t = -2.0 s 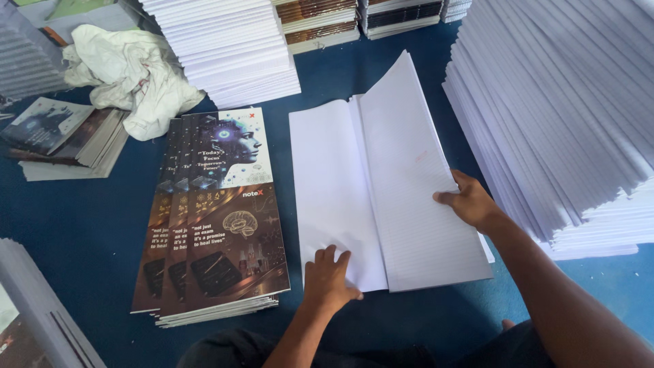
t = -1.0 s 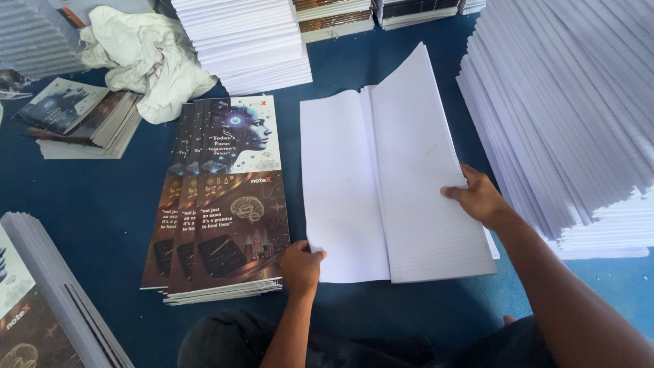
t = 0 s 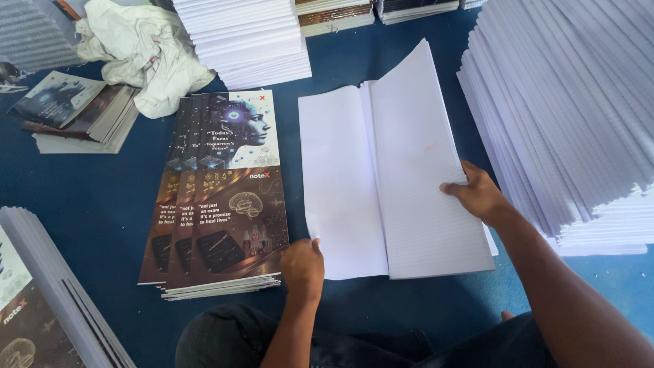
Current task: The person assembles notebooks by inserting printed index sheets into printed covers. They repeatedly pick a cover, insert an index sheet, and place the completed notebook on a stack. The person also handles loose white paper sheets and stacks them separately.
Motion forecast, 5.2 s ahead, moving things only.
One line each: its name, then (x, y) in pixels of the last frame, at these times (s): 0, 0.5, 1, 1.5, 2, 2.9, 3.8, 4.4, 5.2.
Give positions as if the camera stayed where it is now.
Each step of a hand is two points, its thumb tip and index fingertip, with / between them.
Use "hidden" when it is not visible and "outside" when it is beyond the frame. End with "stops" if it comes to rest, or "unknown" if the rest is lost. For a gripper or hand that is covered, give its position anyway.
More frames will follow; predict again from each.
folded bundle of ruled pages with index sheet: (391, 176) (391, 174) (390, 170) (392, 169) (417, 170) (406, 171) (395, 180) (395, 182) (384, 181)
left hand: (316, 238)/(312, 249) (320, 234)/(315, 241) (328, 228)/(318, 236) (340, 214)/(329, 228) (398, 190)/(399, 188) (352, 170)/(367, 181) (367, 192)/(356, 176) (393, 208)/(386, 206) (346, 197)/(324, 187)
right hand: (442, 185)/(450, 171) (443, 184)/(450, 169) (442, 174)/(447, 159) (442, 174)/(448, 159) (446, 180)/(448, 166) (431, 183)/(433, 165) (420, 188)/(425, 174) (421, 190)/(423, 175) (412, 188)/(411, 180)

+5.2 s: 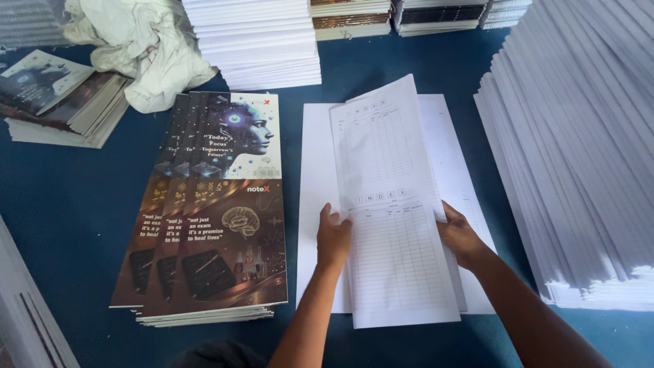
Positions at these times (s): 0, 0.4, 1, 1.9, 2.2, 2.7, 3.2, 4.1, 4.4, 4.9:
folded bundle of ruled pages with index sheet: (391, 204) (390, 203) (389, 204) (384, 201) (383, 201) (385, 200) (387, 200) (391, 207) (395, 215) (391, 225)
left hand: (350, 218)/(327, 204) (350, 214)/(336, 207) (336, 205)/(339, 195) (331, 204)/(335, 193) (331, 205)/(335, 193) (333, 202)/(345, 201) (345, 204)/(349, 202) (356, 209)/(363, 200) (360, 216)/(362, 209) (359, 222)/(358, 217)
right hand: (422, 216)/(420, 206) (422, 216)/(420, 205) (423, 220)/(415, 203) (416, 229)/(415, 207) (415, 228)/(411, 206) (418, 231)/(413, 205) (416, 233)/(412, 207) (450, 193)/(447, 202) (448, 194)/(424, 219) (405, 228)/(415, 224)

